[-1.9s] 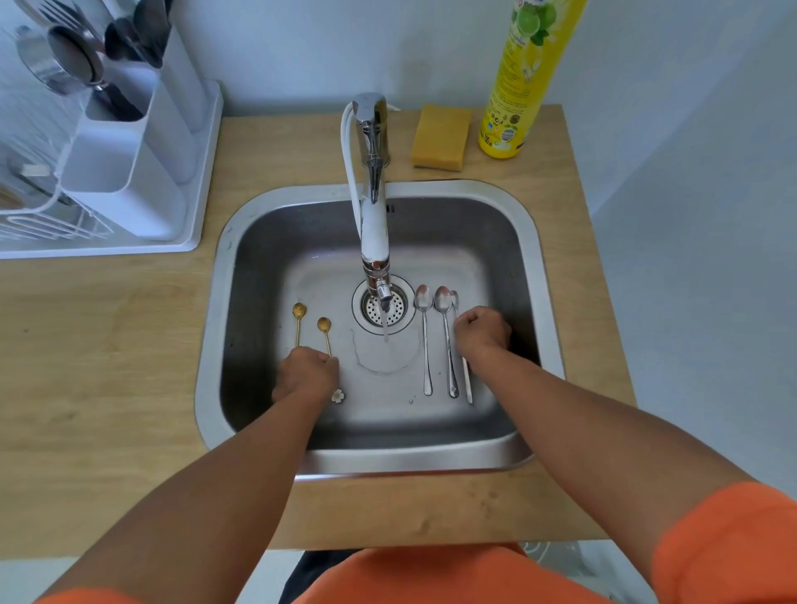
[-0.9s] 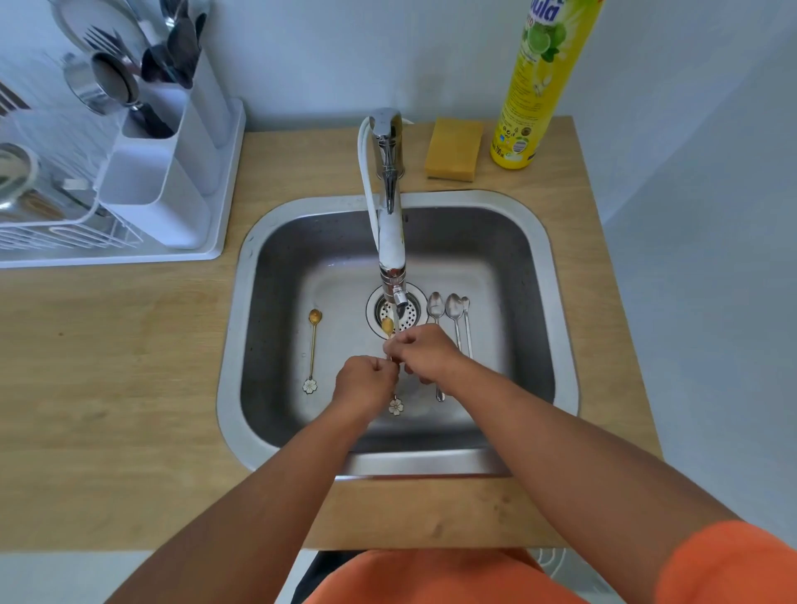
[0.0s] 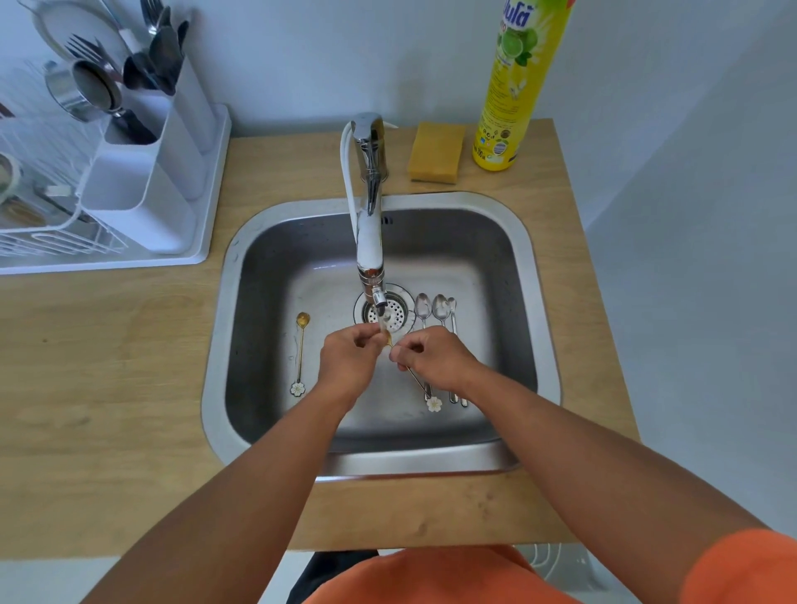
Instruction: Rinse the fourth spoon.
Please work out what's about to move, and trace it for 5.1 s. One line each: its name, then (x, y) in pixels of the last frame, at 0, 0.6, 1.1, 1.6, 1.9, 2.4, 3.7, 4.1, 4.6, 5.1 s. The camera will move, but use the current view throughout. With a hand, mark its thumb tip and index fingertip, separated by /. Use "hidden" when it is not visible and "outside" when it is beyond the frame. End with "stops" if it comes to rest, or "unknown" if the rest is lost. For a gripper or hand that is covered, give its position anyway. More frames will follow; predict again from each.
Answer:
gold spoon with flower-shaped end: (410, 370) (412, 358) (410, 362) (416, 358) (413, 356) (404, 358) (380, 327) (387, 332) (406, 316) (456, 340)
left hand: (381, 334)/(383, 329) (378, 333)/(381, 327) (376, 312)/(382, 334) (398, 327)/(397, 328) (382, 314)/(391, 333) (376, 313)/(380, 333) (374, 344)/(386, 353) (388, 341)/(389, 350) (388, 367)/(390, 374) (311, 358)/(299, 362)
right hand: (393, 351)/(395, 363) (397, 345)/(395, 356) (394, 348)/(400, 361) (403, 343)/(400, 359) (398, 341)/(399, 358) (389, 341)/(394, 357) (384, 309)/(382, 308) (388, 318)/(382, 319) (404, 305)/(399, 305) (467, 332)/(461, 346)

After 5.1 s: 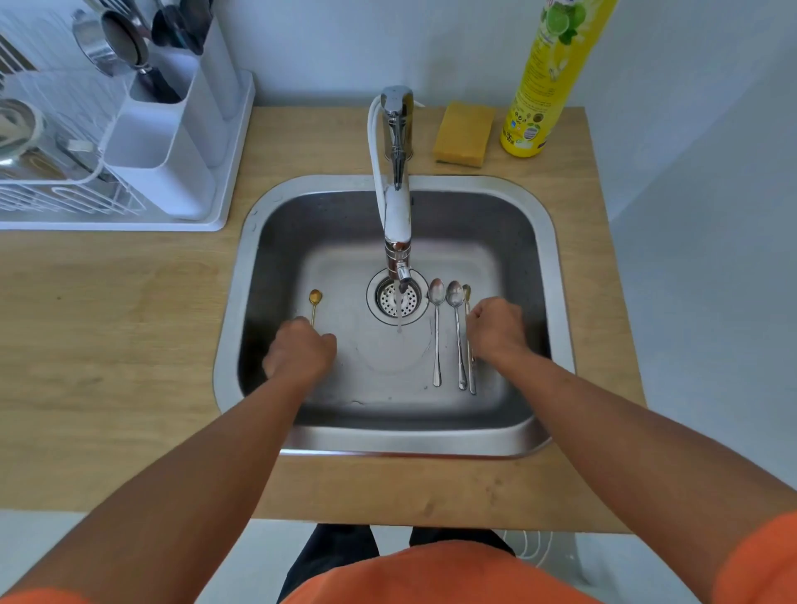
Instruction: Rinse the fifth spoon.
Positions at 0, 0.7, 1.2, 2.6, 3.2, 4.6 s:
gold spoon with flower-shaped end: (313, 330) (324, 339) (370, 347) (423, 328) (420, 333) (410, 343)
left hand: (323, 335)/(310, 338) (321, 348)/(317, 360) (368, 346)/(371, 363) (402, 304)/(394, 301) (389, 298)/(402, 305) (396, 284)/(397, 310)
right hand: (481, 320)/(475, 333) (488, 323)/(486, 319) (428, 320)/(422, 333) (409, 314)/(413, 329) (405, 318)/(411, 333) (401, 324)/(401, 335)

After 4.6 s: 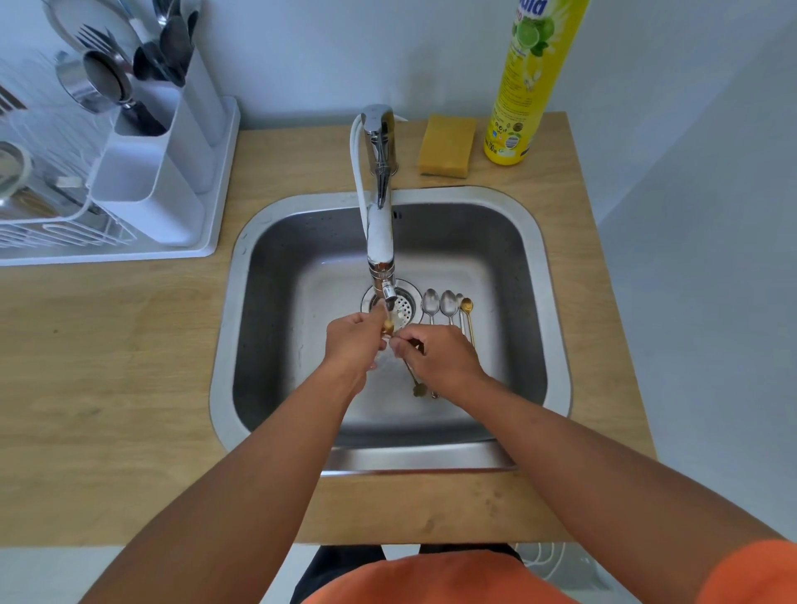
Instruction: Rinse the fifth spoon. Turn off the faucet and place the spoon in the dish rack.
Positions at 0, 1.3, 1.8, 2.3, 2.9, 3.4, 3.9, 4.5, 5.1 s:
gold spoon with flower-shaped end: (403, 357) (392, 339) (398, 335) (472, 337) (479, 344) stops
left hand: (387, 298)/(389, 324) (393, 338)/(394, 350) (397, 349)/(403, 358) (395, 364)/(399, 366) (388, 363)/(393, 365) (299, 191)/(305, 178) (331, 169)/(366, 128) (382, 359)/(385, 371) (437, 339)/(427, 356)
right hand: (394, 339)/(395, 349) (386, 316)/(381, 326) (398, 314)/(393, 319) (480, 328)/(470, 339) (486, 340)/(485, 327) (476, 359)/(479, 341) (465, 355)/(469, 347) (464, 349)/(469, 346) (463, 339)/(467, 337)

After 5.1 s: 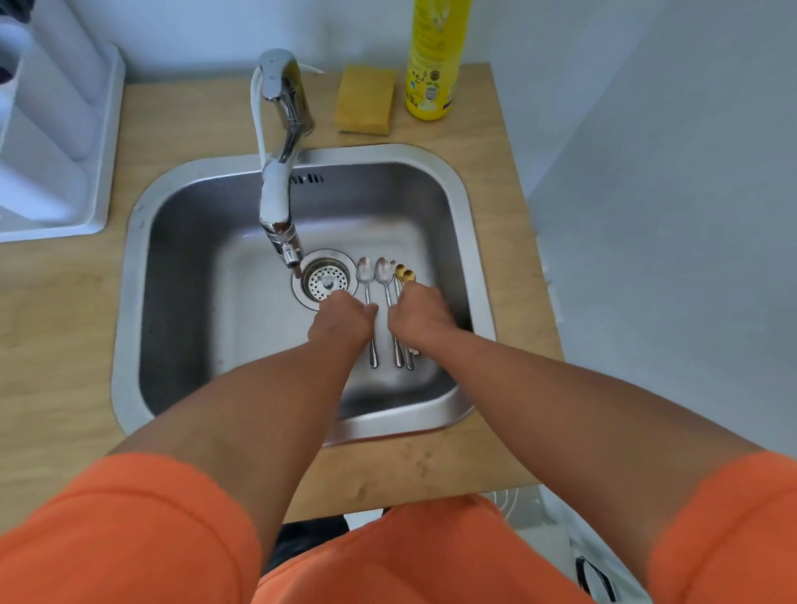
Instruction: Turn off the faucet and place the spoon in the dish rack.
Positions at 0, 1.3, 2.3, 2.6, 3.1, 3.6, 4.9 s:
silver spoon: (370, 313) outside outside outside outside stops
silver spoon: (391, 313) (390, 315) outside outside (15, 111) stops
left hand: (372, 308)/(361, 326) outside outside outside (28, 260)/(29, 268) (145, 261)/(148, 268) (398, 295)/(385, 301)
right hand: (398, 306)/(402, 304) (386, 307)/(394, 304) outside outside (3, 151)/(10, 170) (257, 329)/(256, 336) (417, 299)/(421, 303)

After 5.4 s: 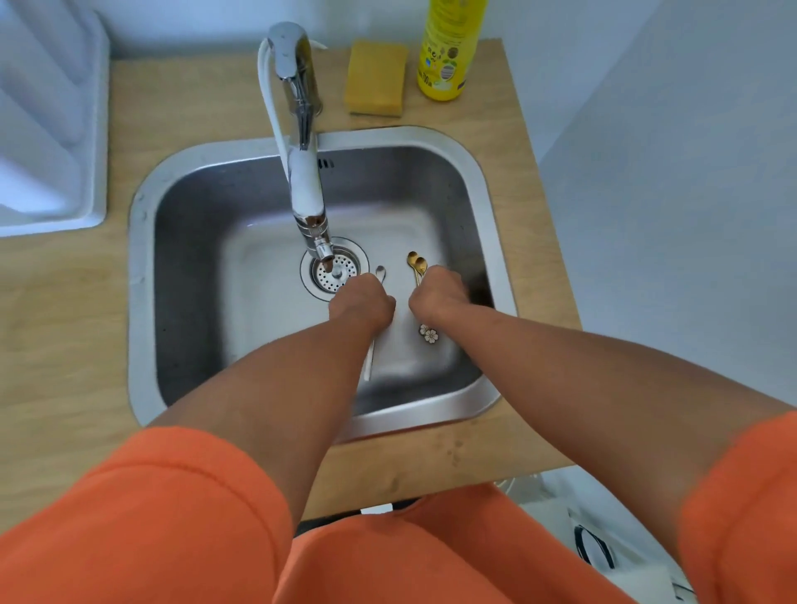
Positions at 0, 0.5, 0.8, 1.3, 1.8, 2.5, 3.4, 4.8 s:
gold spoon with flower-shaped end: (420, 296) (419, 295) (402, 313) (224, 310) outside outside hidden hidden
gold spoon with flower-shaped end: (427, 301) (427, 301) (427, 301) (427, 301) (427, 301) (427, 301) (427, 301) (240, 296)
thin silver spoon with small bowl: (374, 323) (323, 329) (213, 283) outside outside outside stops
left hand: (384, 298)/(374, 301) (322, 294)/(312, 297) (197, 268)/(192, 278) outside outside (30, 269)/(21, 266) (85, 336)/(67, 287) (88, 333)/(62, 284)
right hand: (423, 295)/(424, 292) (425, 300)/(422, 297) (404, 319)/(405, 322) (222, 319)/(237, 318) outside outside (367, 306)/(367, 308) (234, 296)/(243, 303)

